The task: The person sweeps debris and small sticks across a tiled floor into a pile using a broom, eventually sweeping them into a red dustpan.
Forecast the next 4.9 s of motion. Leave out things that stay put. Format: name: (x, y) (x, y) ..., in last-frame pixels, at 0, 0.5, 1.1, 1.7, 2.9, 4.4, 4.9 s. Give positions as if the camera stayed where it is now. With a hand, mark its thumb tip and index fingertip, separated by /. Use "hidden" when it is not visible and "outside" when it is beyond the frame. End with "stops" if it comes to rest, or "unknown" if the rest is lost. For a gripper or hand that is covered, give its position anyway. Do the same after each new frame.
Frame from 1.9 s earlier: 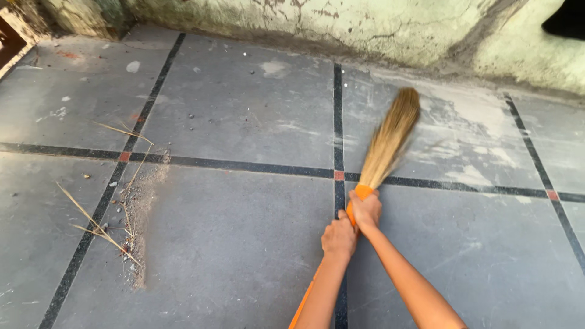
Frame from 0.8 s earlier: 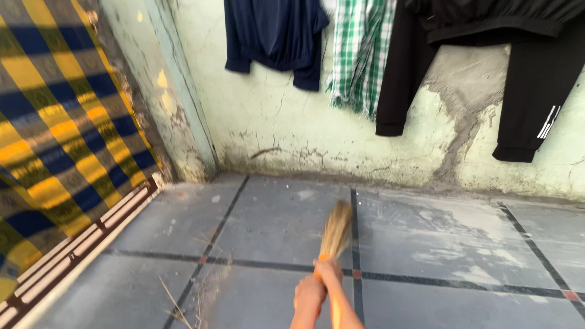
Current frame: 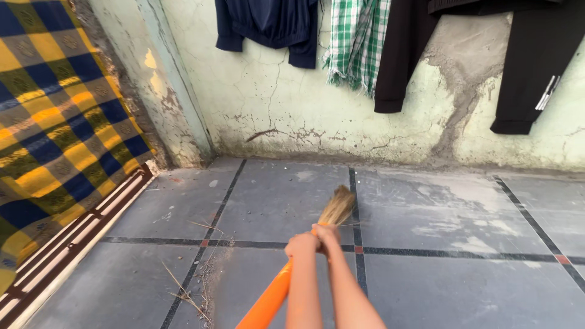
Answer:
grass broom with orange handle: (323, 227) (343, 214) (329, 212) (316, 228) (335, 223) (290, 227) (319, 231)
left hand: (313, 242)/(308, 238) (341, 218)/(340, 223) (334, 236)/(321, 233) (315, 247)/(306, 248) (276, 255)/(268, 253) (273, 253)/(270, 235) (273, 254)/(272, 239)
right hand: (313, 224)/(319, 229) (343, 199)/(357, 199) (319, 220)/(340, 227) (312, 234)/(317, 238) (330, 231)/(339, 221) (291, 237)/(295, 229) (313, 240)/(322, 230)

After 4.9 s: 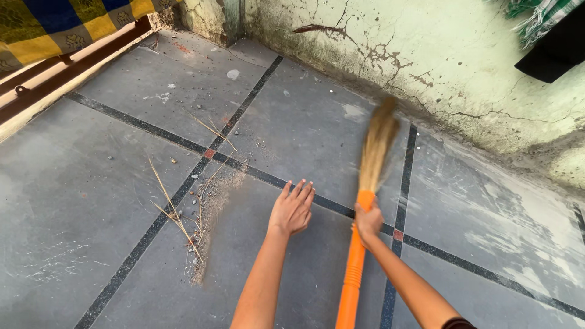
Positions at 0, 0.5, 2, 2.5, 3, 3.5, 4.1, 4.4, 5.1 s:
grass broom with orange handle: (367, 196) (362, 192) (437, 229) (378, 206) (456, 234) (482, 264) (476, 243) (492, 252) (508, 265)
left hand: (308, 210)/(311, 188) (312, 219)/(309, 201) (300, 213)/(296, 198) (293, 207)/(288, 192) (290, 197)/(285, 179) (290, 152)/(282, 133) (438, 184)/(438, 175) (471, 195)/(466, 179) (403, 154)/(397, 145)
right hand: (357, 205)/(370, 197) (352, 199)/(368, 195) (424, 221)/(436, 233) (374, 213)/(383, 211) (442, 230)/(450, 237) (475, 272)/(477, 269) (470, 256)/(480, 248) (484, 259)/(498, 257) (498, 268)/(513, 271)

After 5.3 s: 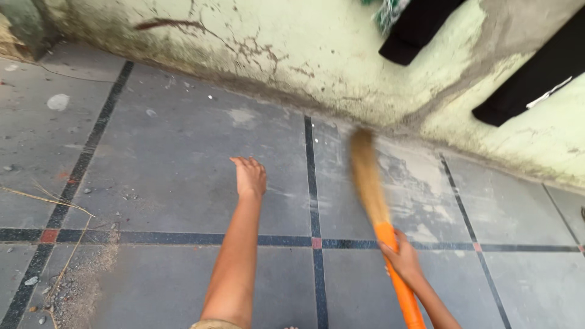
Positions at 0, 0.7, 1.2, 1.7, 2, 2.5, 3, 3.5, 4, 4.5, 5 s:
grass broom with orange handle: (384, 228) (340, 228) (313, 194) (280, 182) (270, 176) (252, 177) (224, 181) (224, 139) (202, 164) (204, 148) (123, 180)
left hand: (260, 174)/(255, 161) (211, 174)/(207, 161) (196, 174)/(193, 161) (158, 152)/(151, 136) (129, 145)/(124, 131) (48, 189)/(43, 170) outside outside outside (92, 285)/(71, 271) (185, 245)/(179, 237)
right hand: (379, 243)/(390, 229) (337, 247)/(346, 227) (307, 208)/(317, 196) (275, 193)/(286, 177) (264, 185)/(276, 172) (247, 189)/(257, 170) (223, 196)/(230, 173) (218, 148)/(231, 135) (200, 178)/(209, 161) (197, 158)/(210, 146) (111, 194)/(135, 184)

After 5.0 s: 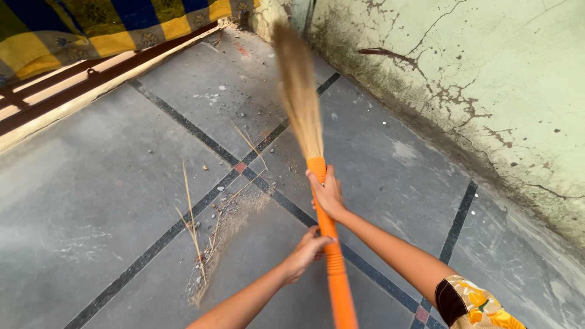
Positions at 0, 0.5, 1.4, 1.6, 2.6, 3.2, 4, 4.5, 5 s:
grass broom with orange handle: (316, 164) (324, 251) (298, 270) (297, 279) (329, 239) (341, 238) (317, 199) (307, 187) (308, 209)
left hand: (332, 238)/(324, 228) (274, 298)/(259, 278) outside/(239, 313) outside/(238, 321) (295, 290)/(273, 281) (297, 277)/(277, 263) (285, 250)/(264, 245) (302, 243)/(286, 252) (300, 265)/(287, 280)
right hand: (307, 170)/(319, 171) (312, 247)/(309, 254) (284, 273)/(282, 285) (280, 280)/(281, 294) (317, 236)/(314, 245) (331, 233)/(326, 244) (307, 198)/(315, 204) (300, 190)/(309, 190) (296, 210)/(313, 211)

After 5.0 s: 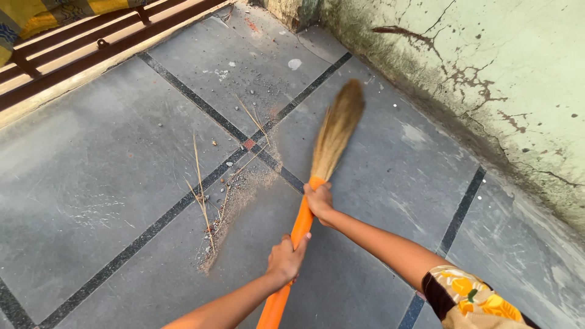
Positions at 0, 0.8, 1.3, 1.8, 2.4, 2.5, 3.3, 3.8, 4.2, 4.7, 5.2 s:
grass broom with orange handle: (317, 183) (305, 145) (294, 147) (300, 161) (334, 177) (326, 186) (344, 201) (314, 207) (285, 280) (316, 203) (332, 183)
pile of grit and small sticks: (230, 187) (230, 187) (230, 187) (230, 187) (225, 178) (227, 177) (224, 173) (220, 186) (222, 181) (233, 150) (228, 150)
left hand: (309, 233)/(294, 248) (298, 197)/(286, 210) (311, 187)/(317, 206) (301, 189)/(303, 192) (266, 192)/(261, 195) (264, 193)/(259, 197) (249, 196)/(245, 200) (187, 154)/(187, 150) (169, 133)/(171, 130) (166, 148)/(167, 144) (185, 186)/(180, 180)
right hand: (305, 184)/(321, 186) (294, 149)/(305, 154) (287, 153)/(298, 149) (297, 172)/(306, 153) (331, 190)/(343, 168) (323, 200)/(332, 176) (342, 213)/(351, 191) (310, 220)/(317, 198) (289, 294)/(283, 266) (314, 215)/(318, 192) (327, 192)/(337, 174)

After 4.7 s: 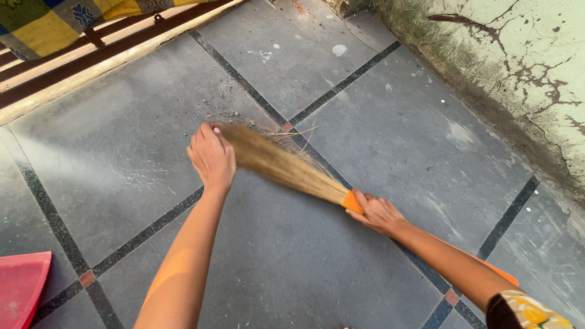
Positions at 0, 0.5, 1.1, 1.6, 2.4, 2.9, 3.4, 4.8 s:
grass broom with orange handle: (351, 200) (371, 182) (384, 174) (378, 170) (380, 176) (425, 166) (413, 200) (400, 170)
left hand: (215, 131)/(216, 128) (227, 170)/(222, 164) (222, 191)/(224, 173) (222, 191)/(226, 172) (224, 198)/(227, 180) (214, 214)/(215, 199) (219, 211)/(232, 192) (397, 268)/(379, 245)
right hand: (348, 212)/(354, 189) (365, 190)/(377, 173) (378, 184)/(391, 164) (374, 179)/(386, 164) (373, 183)/(388, 167) (414, 168)/(439, 168) (401, 211)/(422, 203) (382, 188)/(397, 175)

